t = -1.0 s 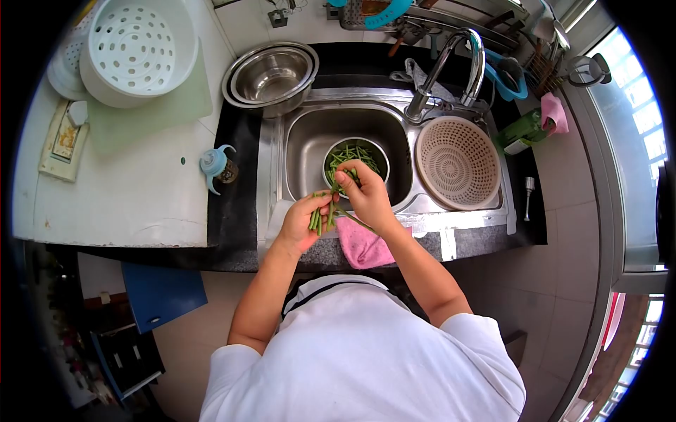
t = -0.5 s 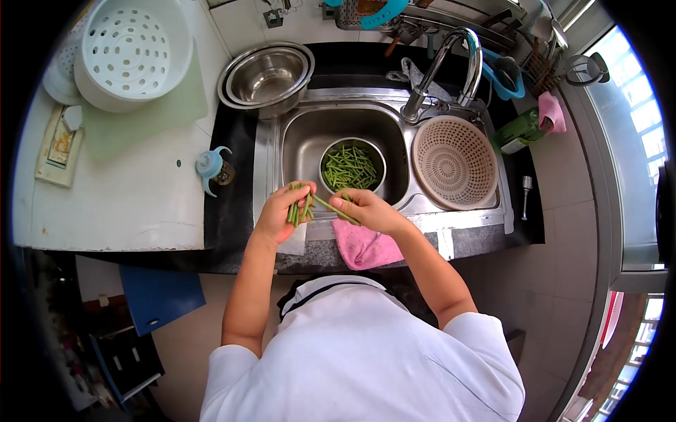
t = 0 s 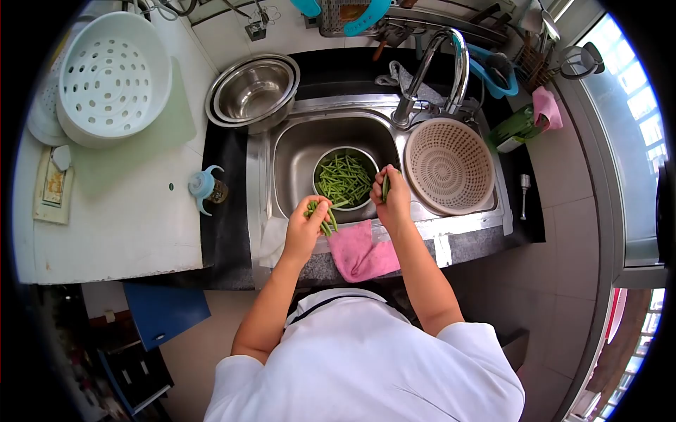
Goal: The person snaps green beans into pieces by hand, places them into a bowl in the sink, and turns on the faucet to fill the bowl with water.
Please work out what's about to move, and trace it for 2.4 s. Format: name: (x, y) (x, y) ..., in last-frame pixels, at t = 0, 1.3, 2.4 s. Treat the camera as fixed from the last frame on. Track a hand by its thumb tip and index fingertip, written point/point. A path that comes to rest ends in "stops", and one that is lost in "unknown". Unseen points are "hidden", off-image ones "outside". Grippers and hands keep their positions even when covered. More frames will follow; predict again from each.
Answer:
white cloth: (272, 241) (276, 236) (244, 231)
left hand: (324, 203)/(327, 204) (268, 250)/(261, 232) (284, 242)/(276, 224)
right hand: (389, 166)/(385, 174) (435, 104)/(439, 101) (435, 107)/(432, 103)

